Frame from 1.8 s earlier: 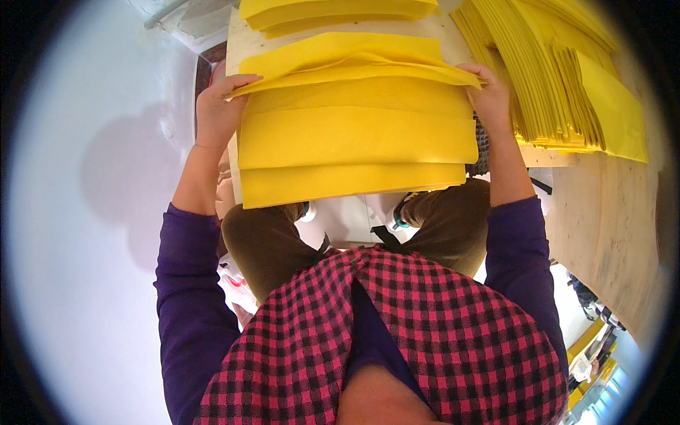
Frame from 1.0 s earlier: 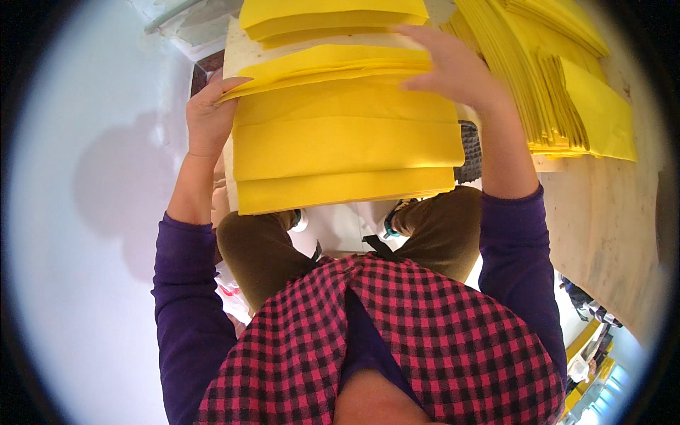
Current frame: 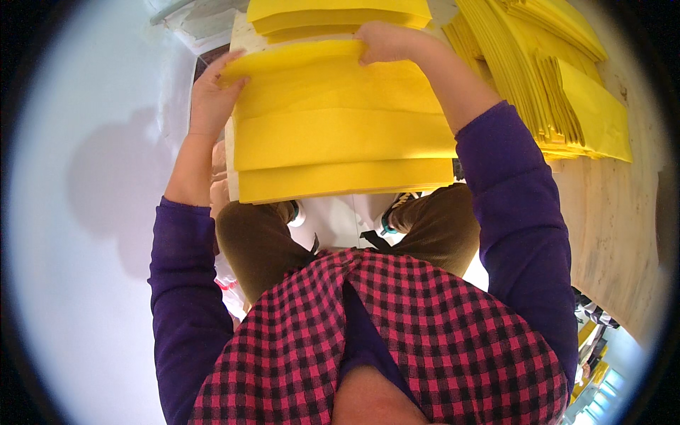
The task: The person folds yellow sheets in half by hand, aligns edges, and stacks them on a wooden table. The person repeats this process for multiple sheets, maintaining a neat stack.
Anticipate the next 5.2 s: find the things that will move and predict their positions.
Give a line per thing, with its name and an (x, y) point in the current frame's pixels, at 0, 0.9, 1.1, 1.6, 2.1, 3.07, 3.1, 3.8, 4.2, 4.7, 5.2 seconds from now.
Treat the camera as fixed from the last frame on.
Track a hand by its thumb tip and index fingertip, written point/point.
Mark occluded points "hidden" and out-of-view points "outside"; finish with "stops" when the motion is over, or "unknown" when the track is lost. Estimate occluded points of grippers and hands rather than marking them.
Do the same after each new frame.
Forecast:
bundle of folded yellow sheets: (340, 64) (339, 72) (339, 81) (339, 93) (341, 97) (355, 111) (356, 112) (353, 111) (353, 115) (344, 116) (342, 116)
left hand: (242, 74)/(241, 58) (348, 119)/(360, 90) (338, 123)/(348, 94) (250, 134)/(250, 119) (316, 116)/(323, 76) (329, 125)/(325, 96) (331, 126)/(325, 97) (338, 114)/(329, 89) (338, 120)/(329, 94) (339, 121)/(333, 98) (335, 101)/(312, 76)
right hand: (363, 63)/(357, 49) (365, 65)/(363, 62) (365, 74)/(366, 73) (365, 85)/(364, 85) (370, 89)/(364, 86) (425, 117)/(424, 94) (432, 116)/(433, 92) (433, 109)/(441, 92) (424, 100)/(435, 80) (346, 110)/(361, 80) (345, 115)/(360, 83)

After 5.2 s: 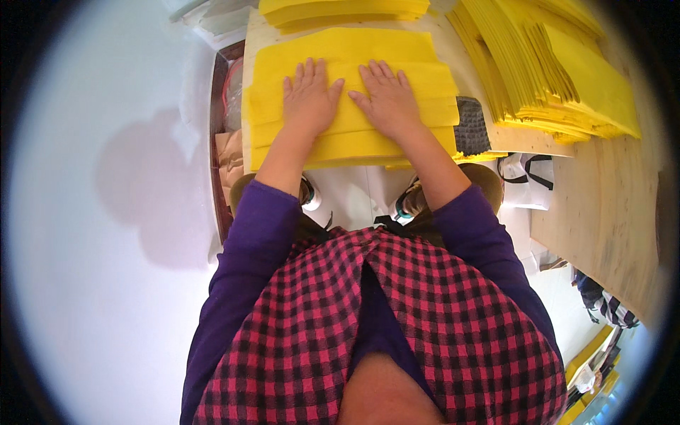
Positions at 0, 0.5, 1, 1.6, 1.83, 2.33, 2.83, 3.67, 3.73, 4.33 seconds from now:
bundle of folded yellow sheets: (348, 96) (360, 96) (357, 93) (354, 98) (354, 97) (353, 95) (344, 96) (380, 25) (381, 19) (339, 15)
left hand: (341, 81)/(320, 60) (333, 87)/(306, 66) (324, 85)/(306, 65) (311, 86)/(292, 67) (288, 90)/(267, 73) (256, 95)/(243, 86) (223, 118)/(212, 109) (210, 100)/(208, 73) (214, 75)/(213, 43) (311, 16)/(303, 2)
right hand: (351, 94)/(365, 65) (401, 87)/(430, 67) (315, 87)/(337, 56) (350, 92)/(372, 62) (377, 89)/(402, 61) (414, 78)/(435, 56) (330, 76)/(328, 62) outside outside (356, 6)/outside

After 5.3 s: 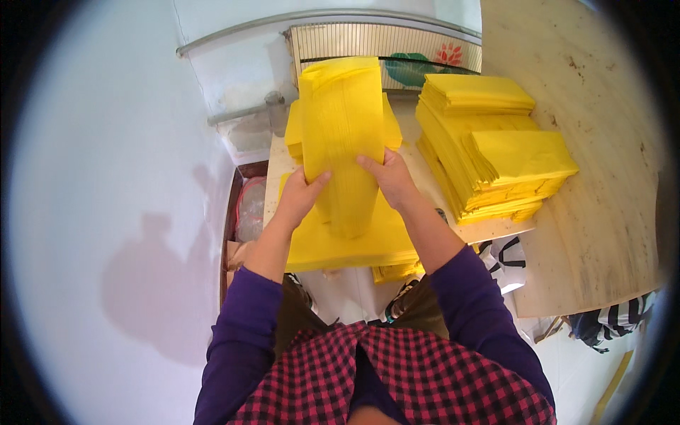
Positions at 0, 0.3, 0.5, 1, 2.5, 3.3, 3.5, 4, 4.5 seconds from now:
bundle of folded yellow sheets: (343, 143) (362, 124) (362, 173) (368, 230) stops
left hand: (330, 171)/(327, 162) (330, 176)/(329, 169) (337, 206)/(345, 201) (354, 257)/(361, 252) (362, 270)/(367, 264) (364, 275)/(367, 267) (363, 271)/(368, 264) (355, 264)/(365, 261) (353, 266)/(362, 263)
right hand: (358, 154)/(355, 143) (380, 130)/(375, 121) (392, 141)/(382, 136) (405, 254)/(410, 230) (383, 301)/(379, 281) (399, 285)/(405, 265) (382, 306)/(396, 268) (372, 303)/(385, 263) (373, 278)/(379, 245)

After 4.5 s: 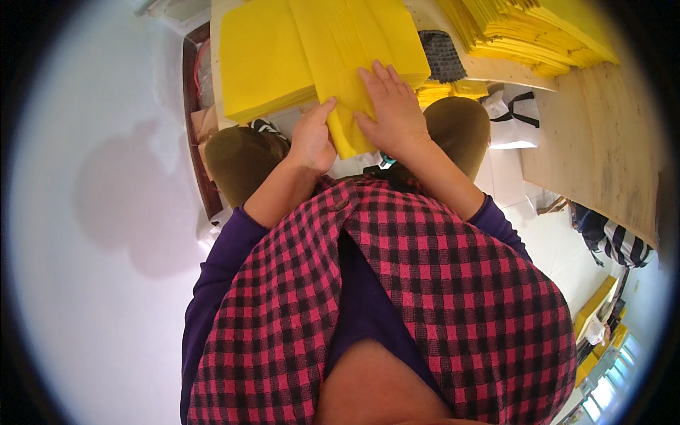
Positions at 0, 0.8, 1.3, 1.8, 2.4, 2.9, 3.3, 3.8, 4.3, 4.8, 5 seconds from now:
bundle of folded yellow sheets: (345, 55) (348, 55) (361, 59) (371, 59) (369, 68) (368, 57) (369, 54) (370, 55) (369, 56) stops
right hand: (360, 111)/(365, 69) (350, 97)/(343, 59) (413, 81)/(419, 47) (444, 72)/(454, 55) (426, 136)/(429, 130) (411, 136)/(409, 125) (410, 138)/(406, 129) (410, 137)/(408, 130) (413, 139)/(411, 130) (457, 127)/(459, 122) (454, 130)/(457, 125)

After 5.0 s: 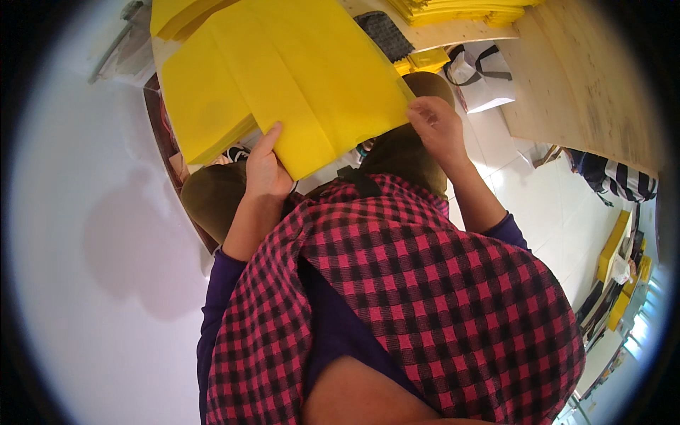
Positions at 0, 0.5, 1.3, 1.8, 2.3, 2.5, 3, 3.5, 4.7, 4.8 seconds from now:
bundle of folded yellow sheets: (305, 69) (303, 75) (301, 75) (300, 74) (305, 72) (308, 72) (301, 69) (304, 68) (283, 77) (284, 78)
right hand: (410, 113)/(413, 107) (398, 116)/(403, 114) (392, 115)/(396, 98) (383, 112)/(391, 91) (386, 100)/(381, 94) (393, 98)/(390, 91) (399, 115)/(379, 102) (374, 113)/(373, 97) (346, 152)/(316, 139) (346, 153)/(317, 141)

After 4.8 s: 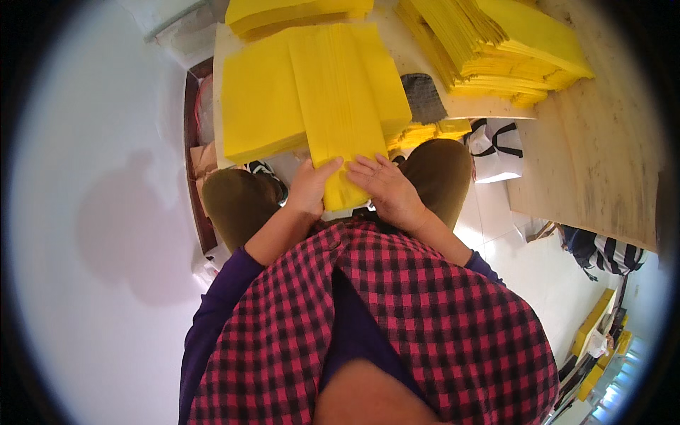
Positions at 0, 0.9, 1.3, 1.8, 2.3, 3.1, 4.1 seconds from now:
bundle of folded yellow sheets: (338, 109) (337, 110) (337, 111) (336, 108) (337, 110) (354, 113) (317, 84)
left hand: (337, 157)/(341, 150) (339, 160)/(341, 150) (342, 161)/(344, 153) (342, 162)/(346, 153) (341, 161)/(344, 151) (322, 134)/(340, 130) (278, 114)/(287, 113)
right hand: (372, 192)/(351, 173) (350, 177)/(367, 135) (367, 166)/(370, 137) (381, 165)/(374, 142) (373, 164)/(373, 146) (401, 155)/(390, 148) (385, 62)/(378, 54)

